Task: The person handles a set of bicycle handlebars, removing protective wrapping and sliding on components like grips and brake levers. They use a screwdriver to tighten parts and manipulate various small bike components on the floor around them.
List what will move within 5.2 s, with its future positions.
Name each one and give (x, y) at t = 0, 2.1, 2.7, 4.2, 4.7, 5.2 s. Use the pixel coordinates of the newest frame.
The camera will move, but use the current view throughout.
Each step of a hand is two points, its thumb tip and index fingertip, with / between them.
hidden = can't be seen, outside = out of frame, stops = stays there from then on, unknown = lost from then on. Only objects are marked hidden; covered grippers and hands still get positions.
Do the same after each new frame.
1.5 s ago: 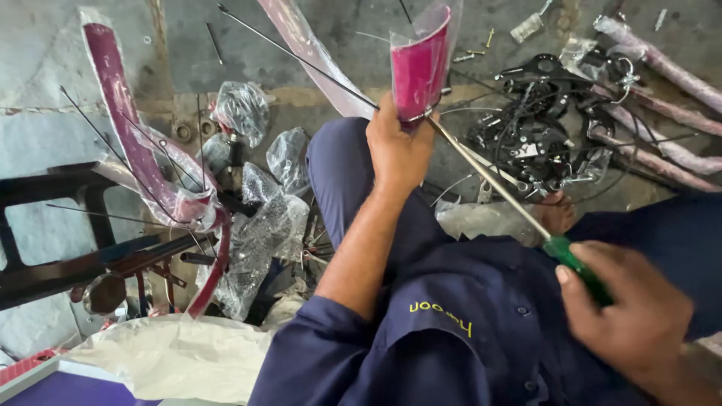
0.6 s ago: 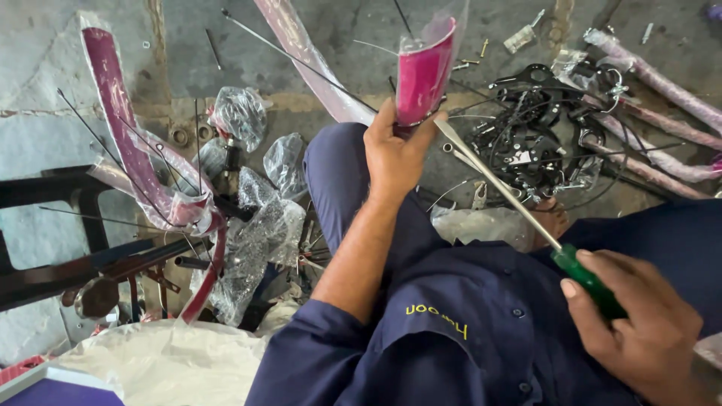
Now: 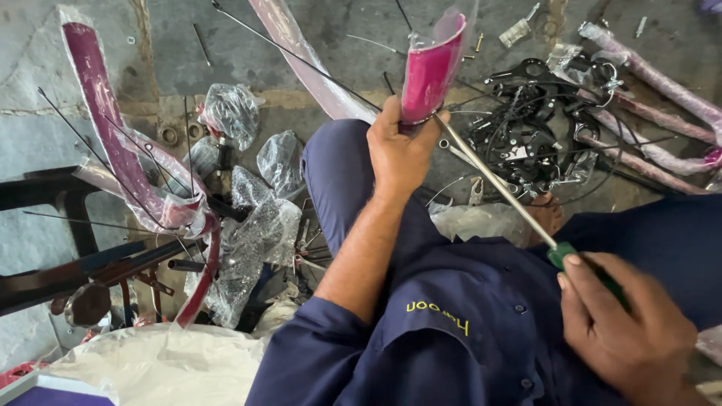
pink plastic-wrapped mudguard with wire stays: (429, 77) hidden (177, 169) (150, 128) stops
green-handled screwdriver: (535, 226) (434, 203) (451, 170) (442, 180) stops
right hand: (565, 275)/(568, 255) (458, 219)/(448, 195) (479, 199)/(468, 176) outside unknown

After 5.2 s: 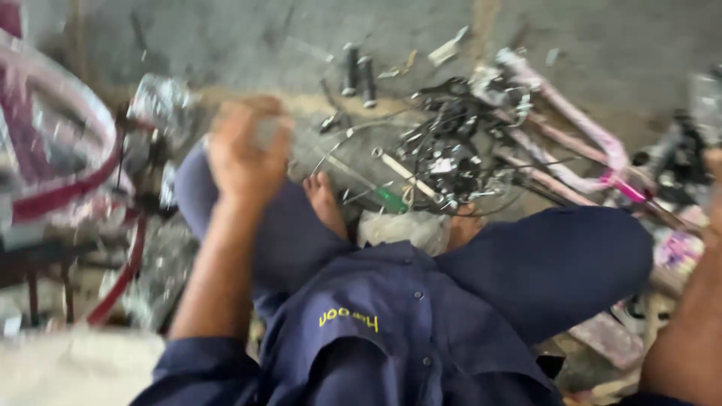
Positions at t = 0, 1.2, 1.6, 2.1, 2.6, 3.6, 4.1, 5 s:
purple-wrapped bicycle handlebar with stem: hidden (433, 84) (431, 80) (398, 90) (392, 105) (390, 107) (369, 107) (392, 113)
left hand: (283, 126)/(275, 116) (368, 123)/(330, 74) (408, 89)/(400, 82) (398, 138)/(388, 97) (384, 119)/(384, 103) (372, 136)/(376, 118) (354, 150)/(360, 124) (383, 134)/(384, 124)
right hand: (670, 163)/(696, 165) (428, 192)/(444, 181) (418, 188)/(436, 177) (401, 199)/(415, 186) (404, 201)/(419, 187) (402, 205)/(417, 192) (387, 204)/(405, 193) (408, 205)/(427, 194)

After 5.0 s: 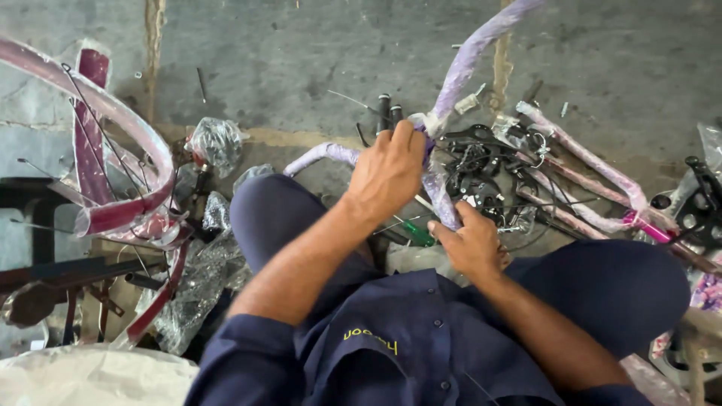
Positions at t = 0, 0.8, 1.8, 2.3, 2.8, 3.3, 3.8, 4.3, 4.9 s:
purple-wrapped bicycle handlebar with stem: (420, 141) (409, 136) (399, 142) (344, 136) (408, 236) (379, 169) (379, 175) (399, 159) (383, 159)
steel offset ring spanner: hidden hidden hidden hidden hidden hidden (272, 293) (323, 258) (408, 200)
left hand: (414, 156)/(415, 148) (391, 166)/(398, 124) (370, 174)/(395, 145) (402, 175)/(415, 147) unknown
right hand: (432, 224)/(449, 215) (424, 230)/(432, 214) (431, 153)/(448, 122) (392, 169)/(379, 173) (388, 189)/(388, 188) (374, 199)/(373, 190) (371, 214)/(377, 200) (389, 230)/(402, 202) (401, 209)/(391, 211)

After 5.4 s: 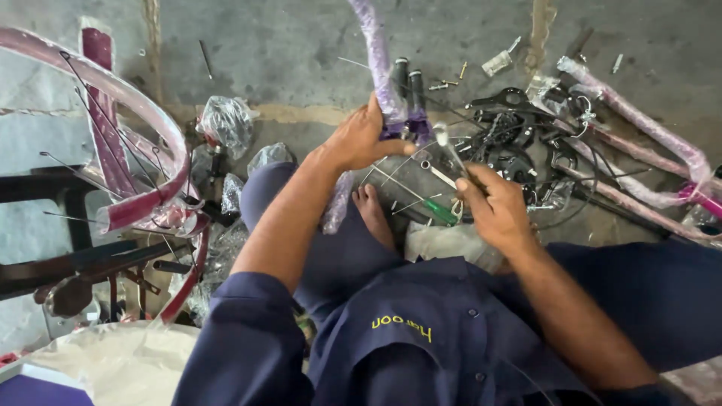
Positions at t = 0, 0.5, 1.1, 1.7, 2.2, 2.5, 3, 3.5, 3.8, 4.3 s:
purple-wrapped bicycle handlebar with stem: (400, 124) (398, 114) (404, 106) (408, 103) (412, 108) (413, 104) (414, 99) (408, 105) (438, 107) (429, 120)
steel offset ring spanner: (458, 164) (429, 134) (409, 161) (396, 178) (407, 163) (416, 151) (435, 124) (442, 128) (453, 135) (451, 138)
left hand: (408, 143)/(377, 94) (398, 133)/(378, 92) (404, 123)/(379, 90) (406, 122)/(377, 80) (407, 126)/(384, 89) (408, 121)/(388, 93) (411, 116)/(388, 82) (409, 129)/(392, 97) (425, 127)/(411, 97) (420, 132)/(405, 108)
right hand: (460, 182)/(458, 176) (442, 143)/(458, 150) (437, 174)/(445, 180) (429, 190)/(435, 188) (415, 207)/(405, 195) (409, 204)/(404, 197) (446, 132)/(450, 123) (450, 142)/(470, 151) (456, 145)/(465, 157) (457, 146)/(488, 147)

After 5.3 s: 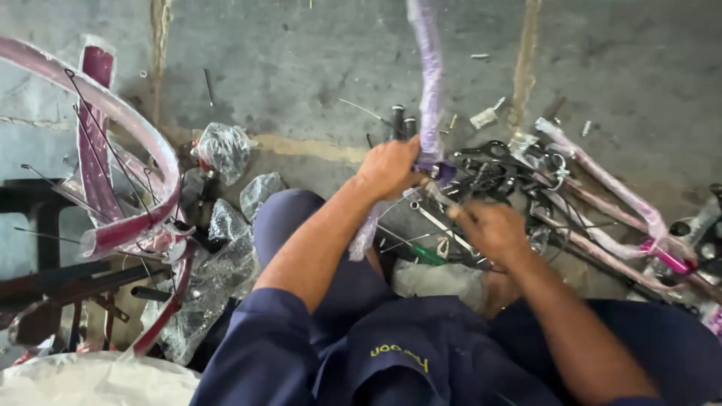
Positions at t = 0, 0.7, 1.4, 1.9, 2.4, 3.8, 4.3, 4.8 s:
purple-wrapped bicycle handlebar with stem: (432, 166) (588, 203) (682, 395) outside outside outside outside outside
left hand: (425, 179)/(415, 146) (504, 229)/(501, 166) (444, 265)/(437, 244) (488, 264)/(494, 250) (572, 233)/(587, 221) (542, 252)/(530, 238) (551, 235)/(535, 220) (487, 263)/(517, 166)
right hand: (451, 215)/(463, 219) (630, 199)/(579, 179) outside/(636, 345) outside/(660, 356) outside/(674, 338) outside/(704, 336) (685, 388)/(691, 304) (695, 316)/(716, 252)

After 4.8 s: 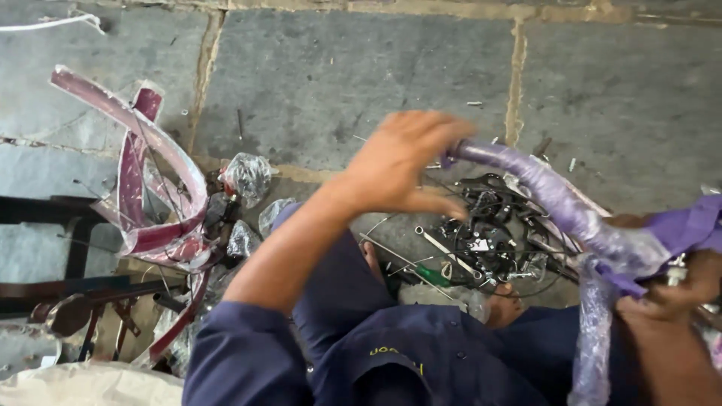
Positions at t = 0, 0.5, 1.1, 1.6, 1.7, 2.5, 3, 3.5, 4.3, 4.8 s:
purple-wrapped bicycle handlebar with stem: (660, 248) (637, 239) (655, 268) (603, 259) (607, 255) (462, 177) (536, 212) (707, 362) (642, 362) (637, 345)
left hand: (462, 216)/(474, 134) (440, 160)/(438, 147) (446, 178)/(464, 196) (445, 145)/(448, 151) (436, 142)/(449, 147) (448, 189)/(434, 177) (445, 188)/(440, 176) (348, 103)/(341, 107) (468, 266)/(461, 250) (508, 247)/(507, 240)
right hand: (625, 249)/(641, 209) (595, 251)/(633, 215) (684, 278)/(609, 268) (642, 254)/(602, 243) (636, 252)/(599, 242) (418, 193)/(420, 198) (440, 193)/(446, 192) (632, 259)/(622, 244) (658, 359)/(653, 308) (640, 311)/(646, 271)

